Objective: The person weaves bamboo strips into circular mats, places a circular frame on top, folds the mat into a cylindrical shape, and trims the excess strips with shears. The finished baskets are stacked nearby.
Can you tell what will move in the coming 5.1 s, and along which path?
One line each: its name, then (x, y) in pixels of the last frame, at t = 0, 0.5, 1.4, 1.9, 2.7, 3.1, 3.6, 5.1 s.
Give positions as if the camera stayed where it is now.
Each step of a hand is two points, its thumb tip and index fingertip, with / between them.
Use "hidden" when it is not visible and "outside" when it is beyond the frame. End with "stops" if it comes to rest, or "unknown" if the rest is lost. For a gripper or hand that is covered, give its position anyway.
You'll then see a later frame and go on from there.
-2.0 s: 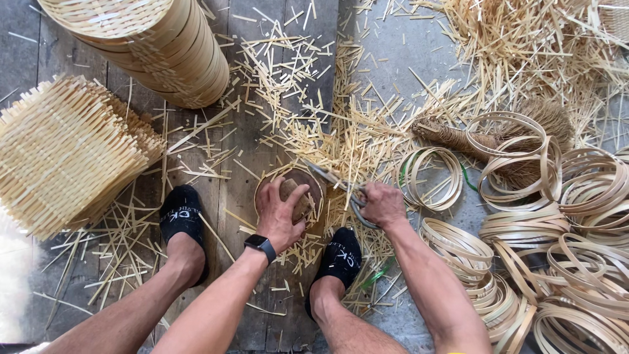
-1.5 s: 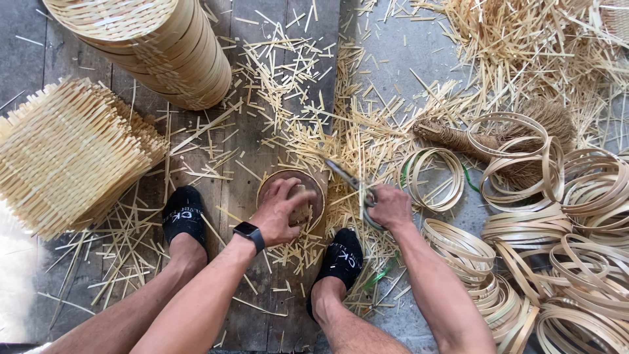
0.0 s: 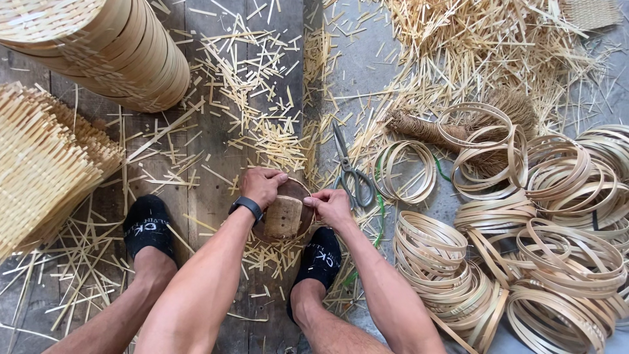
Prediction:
round wooden mold with block handle: (283, 211) (283, 211) (279, 206) (294, 212) (308, 235) (309, 238) (305, 234) (277, 222)
round woven bamboo basket: (282, 210) (283, 213) (279, 208) (285, 197) (268, 207) (261, 204) outside outside
left hand: (285, 177)/(281, 174) (256, 204)/(249, 198) (262, 226)/(261, 218) (270, 196)/(273, 185) (282, 227)/(259, 192) (267, 244)/(278, 227) (75, 53)/(98, 44) (252, 201)/(251, 193)
right hand: (305, 200)/(308, 199) (310, 219)/(310, 221) (301, 224)/(301, 221) (287, 223)/(303, 206) (323, 241)/(309, 229) (324, 243)/(309, 232) (323, 239)/(303, 234) (304, 226)/(279, 209)

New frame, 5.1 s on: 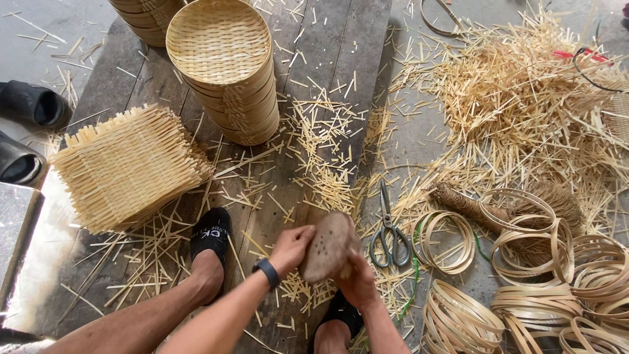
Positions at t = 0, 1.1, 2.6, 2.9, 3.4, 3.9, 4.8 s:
round wooden mold with block handle: (329, 248) (317, 229) hidden hidden hidden hidden hidden
square woven bamboo mat: (123, 167) (133, 144) (325, 223) (332, 225) stops
bamboo ring frame: hidden hidden (460, 232) (484, 220) (367, 272) (360, 323) (349, 247)
left hand: (312, 225)/(310, 220) (145, 169)/(133, 144) (287, 204)/(263, 186) (291, 192)/(272, 173) (352, 217)/(360, 221) (348, 215)/(337, 261) (325, 195)/(317, 214)
right hand: (355, 253)/(333, 237) (348, 247)/(340, 256) (445, 248)/(448, 248) (459, 244)/(458, 247) (387, 272)/(399, 243) (351, 265)/(355, 266) (406, 224)/(388, 238)

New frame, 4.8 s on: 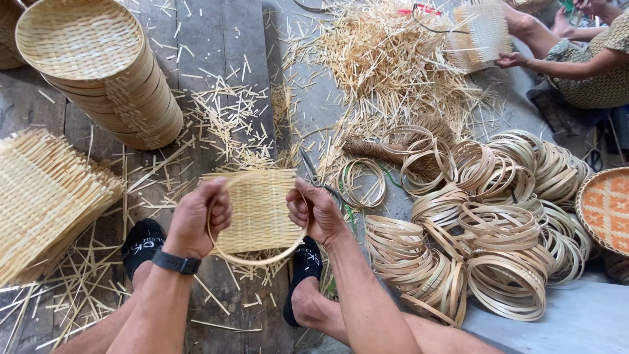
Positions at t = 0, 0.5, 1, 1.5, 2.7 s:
bamboo ring frame: (258, 218) (244, 212) (242, 214) (243, 216) (250, 221)
left hand: (221, 179)/(219, 198) (203, 184)/(208, 195) (210, 214)/(206, 210) (212, 219)/(206, 215) (220, 222)/(215, 219)
right hand: (301, 181)/(291, 198) (283, 198)/(280, 197) (273, 205)/(275, 198) (273, 207)/(276, 201) (271, 214)/(277, 200)

